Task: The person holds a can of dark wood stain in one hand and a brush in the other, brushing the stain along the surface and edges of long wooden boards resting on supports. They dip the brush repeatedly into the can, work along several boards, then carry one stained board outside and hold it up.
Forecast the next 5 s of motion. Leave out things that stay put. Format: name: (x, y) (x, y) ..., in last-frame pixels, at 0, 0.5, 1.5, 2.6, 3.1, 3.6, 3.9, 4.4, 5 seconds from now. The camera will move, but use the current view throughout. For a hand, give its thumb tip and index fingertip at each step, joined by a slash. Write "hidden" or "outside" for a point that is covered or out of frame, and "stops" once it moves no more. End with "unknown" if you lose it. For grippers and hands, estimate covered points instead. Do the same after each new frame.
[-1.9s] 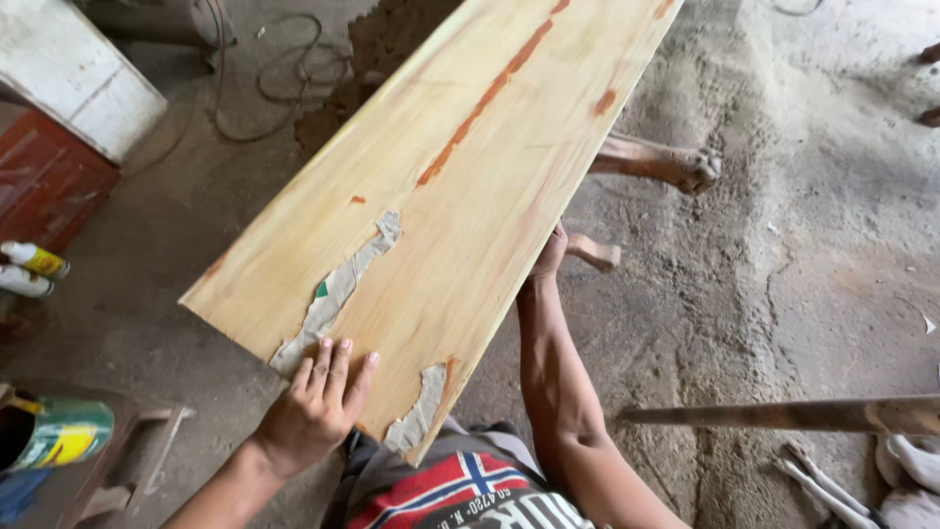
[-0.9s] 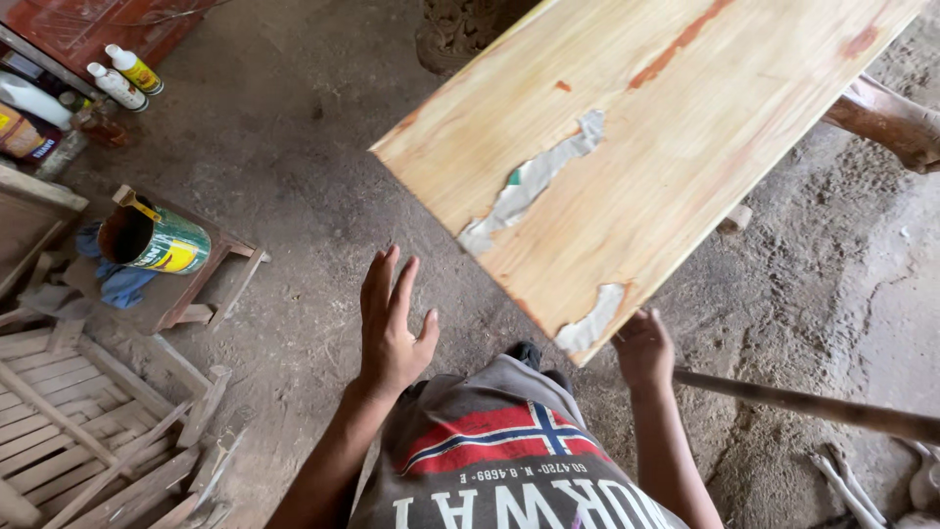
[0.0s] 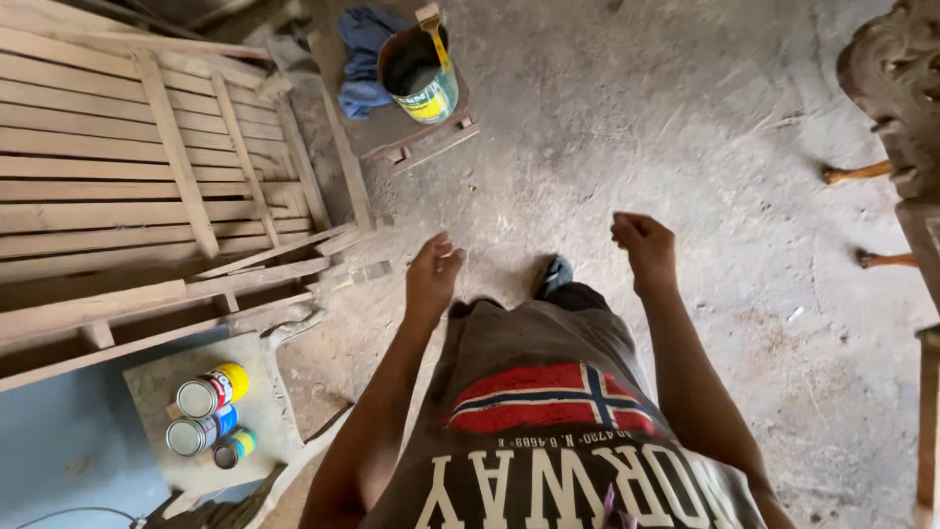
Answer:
green and yellow stain can: (419, 76) (419, 76) (502, 150) outside outside outside outside outside outside
yellow-handled paintbrush: (435, 34) (435, 34) (523, 181) outside outside outside outside outside outside
left hand: (464, 244)/(449, 224) (401, 102)/(379, 104) (468, 155)/(503, 116) (726, 527)/(760, 517) outside/(741, 522) outside/(704, 509) outside/(694, 507) outside outside
right hand: (610, 211)/(607, 207) (437, 66)/(463, 57) (528, 214)/(529, 196) outside outside outside outside outside outside

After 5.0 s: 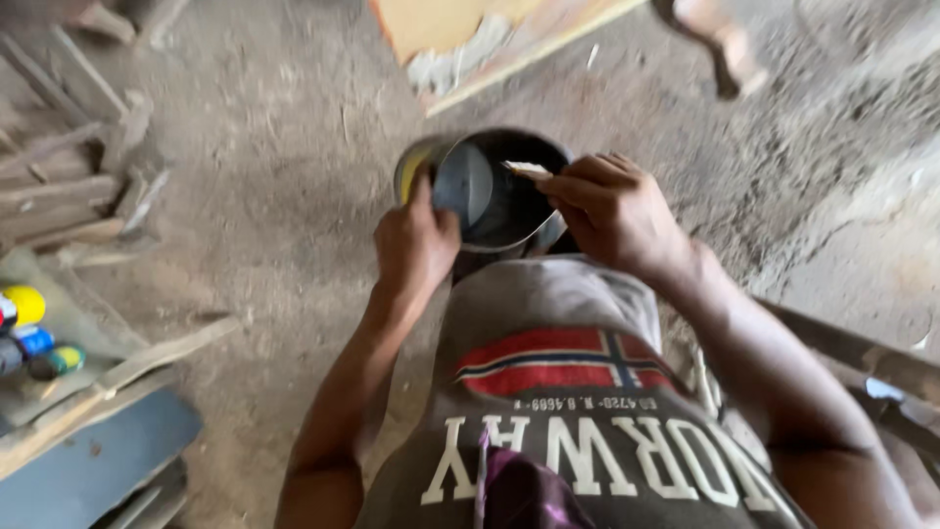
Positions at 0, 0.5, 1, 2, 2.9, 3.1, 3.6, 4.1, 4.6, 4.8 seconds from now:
green and yellow stain can: (485, 188) (518, 177) (554, 141) (540, 150) (572, 140) (575, 137) (580, 133) (504, 155) (354, 189) (250, 180)
yellow-handled paintbrush: (532, 173) (536, 163) (639, 45) outside outside outside outside (610, 47) outside outside
left hand: (442, 212)/(422, 167) (474, 196)/(460, 143) (492, 167)/(493, 112) (486, 170)/(488, 128) (519, 158)/(517, 116) (523, 152)/(520, 120) (526, 149)/(527, 102) (456, 171)/(459, 160) (300, 224)/(290, 193) (202, 239)/(194, 221)
right hand: (558, 201)/(544, 184) (559, 182)/(547, 170) (696, 58)/(687, 47) (713, 44)/(723, 13) outside outside outside (625, 109)/(630, 73) outside outside

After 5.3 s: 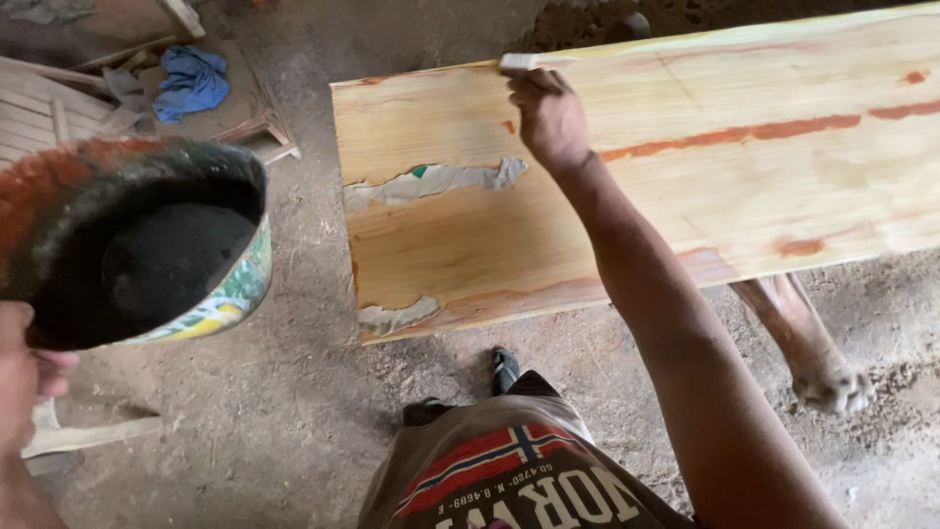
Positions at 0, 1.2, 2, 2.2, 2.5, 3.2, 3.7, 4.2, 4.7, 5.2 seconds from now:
green and yellow stain can: (139, 242) (487, 121) (607, 73) (575, 80) (554, 119) (541, 139) (584, 140) (685, 110) (721, 126) (821, 143)
yellow-handled paintbrush: (521, 71) (503, 161) (800, 10) (806, 30) (745, 48) (624, 67) (823, 45) (876, 29) (921, 112) (918, 166)
left hand: (36, 298)/(74, 315) (428, 92)/(418, 33) (524, 17)/outside (495, 42)/(481, 48) (482, 87)/(465, 99) (472, 114)/(455, 123) (519, 120)/(501, 123) (629, 72)/(606, 73) (665, 94)/(650, 80) (761, 115)/(783, 78)
right hand: (525, 82)/(512, 75) (565, 168)/(524, 169) (874, 2)/(848, 2) (844, 28)/(829, 23) (728, 58)/(721, 50) (622, 92)/(616, 95) (834, 54)/(821, 45) (878, 20)/(868, 20) outside (742, 207)/(728, 213)

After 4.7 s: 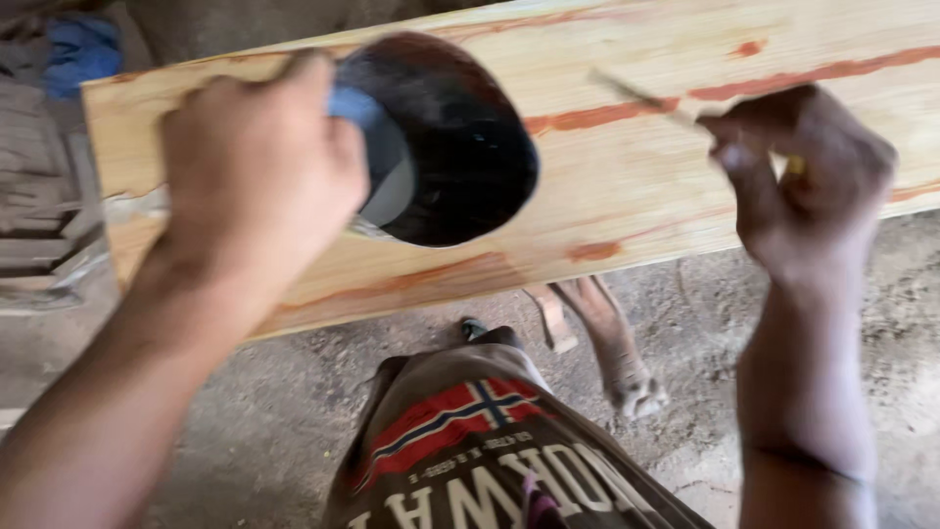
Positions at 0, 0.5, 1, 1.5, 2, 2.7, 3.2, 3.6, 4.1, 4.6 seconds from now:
green and yellow stain can: (423, 143) (480, 174) (509, 198) (405, 179) (351, 167) (346, 161) (359, 153) (376, 149) (410, 222) (474, 358)
yellow-handled paintbrush: (676, 112) (675, 176) (674, 235) (573, 294) (569, 326) (573, 295) (662, 271) (754, 264) (691, 241) (654, 241)
left hand: (326, 114)/(313, 96) (408, 143)/(417, 100) (374, 130)/(381, 139) (271, 199)/(282, 201) (178, 200)/(193, 211) (168, 187)/(190, 198) (206, 190)/(232, 187) (219, 194)/(246, 188) (289, 322)/(314, 295) (386, 464)/(389, 397)
right hand: (708, 136)/(700, 129) (508, 219)/(498, 224) (741, 270)/(729, 263) (607, 314)/(602, 303) (599, 348)/(593, 344) (608, 304)/(588, 302) (677, 303)/(664, 305) (768, 266)/(764, 270) (719, 251)/(713, 250) (677, 256)/(664, 249)

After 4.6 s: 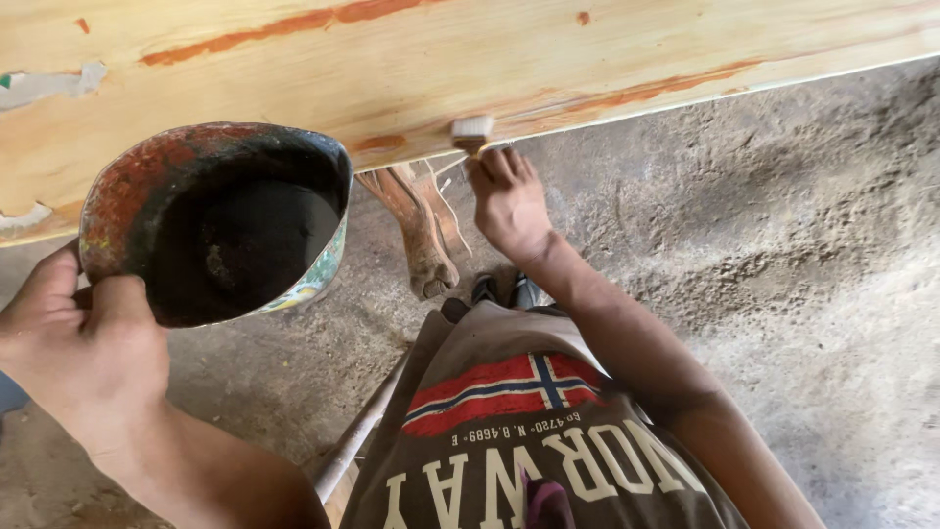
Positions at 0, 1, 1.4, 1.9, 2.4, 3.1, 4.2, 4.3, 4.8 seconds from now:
green and yellow stain can: (217, 223) (319, 235) (376, 204) (421, 184) (453, 149) (423, 202) (517, 175) (527, 175) (569, 209)
yellow-handled paintbrush: (474, 143) (588, 149) (575, 155) (560, 162) (679, 160) (730, 112) (702, 112) (681, 116) (834, 83)
left hand: (108, 288)/(115, 242) (222, 251)/(217, 211) (354, 215)/(329, 167) (370, 178)/(351, 166) (341, 157)/(347, 149) (313, 220)/(326, 183) (422, 193)/(437, 151) (434, 198)/(448, 153) (494, 211)/(499, 189)
right hand: (496, 157)/(486, 151) (614, 167)/(607, 162) (455, 231)/(444, 229) (608, 155)/(589, 147) (731, 184)/(722, 172) (757, 122)/(753, 113) (715, 130)/(698, 136) (711, 130)/(694, 130) (842, 94)/(837, 86)

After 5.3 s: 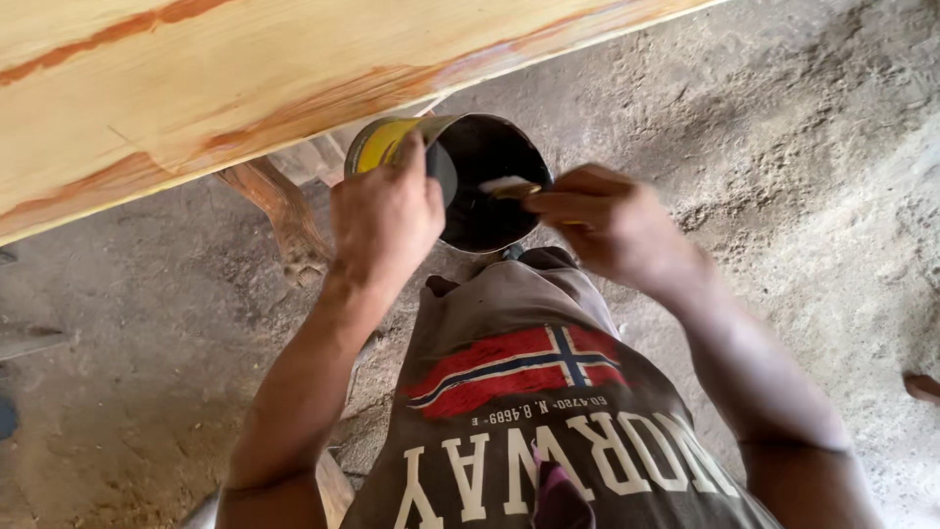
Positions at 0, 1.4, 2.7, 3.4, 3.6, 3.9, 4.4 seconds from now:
green and yellow stain can: (455, 179) (583, 121) (585, 134) (529, 163) (550, 160) (590, 147) (656, 113)
yellow-handled paintbrush: (517, 191) (702, 12) (746, 12) (719, 14) outside (723, 104) (836, 43)
left hand: (422, 173)/(415, 134) (528, 121)/(517, 117) (527, 141)/(518, 124) (469, 176)/(464, 154) (490, 168)/(485, 148) (537, 149)/(529, 118) (633, 111)/(619, 66)
right hand: (560, 212)/(544, 205) (730, 2)/(714, 0) (764, 28)/(762, 28) (742, 8)/(728, 20) outside (759, 107)/(752, 119) (646, 139)/(642, 133)

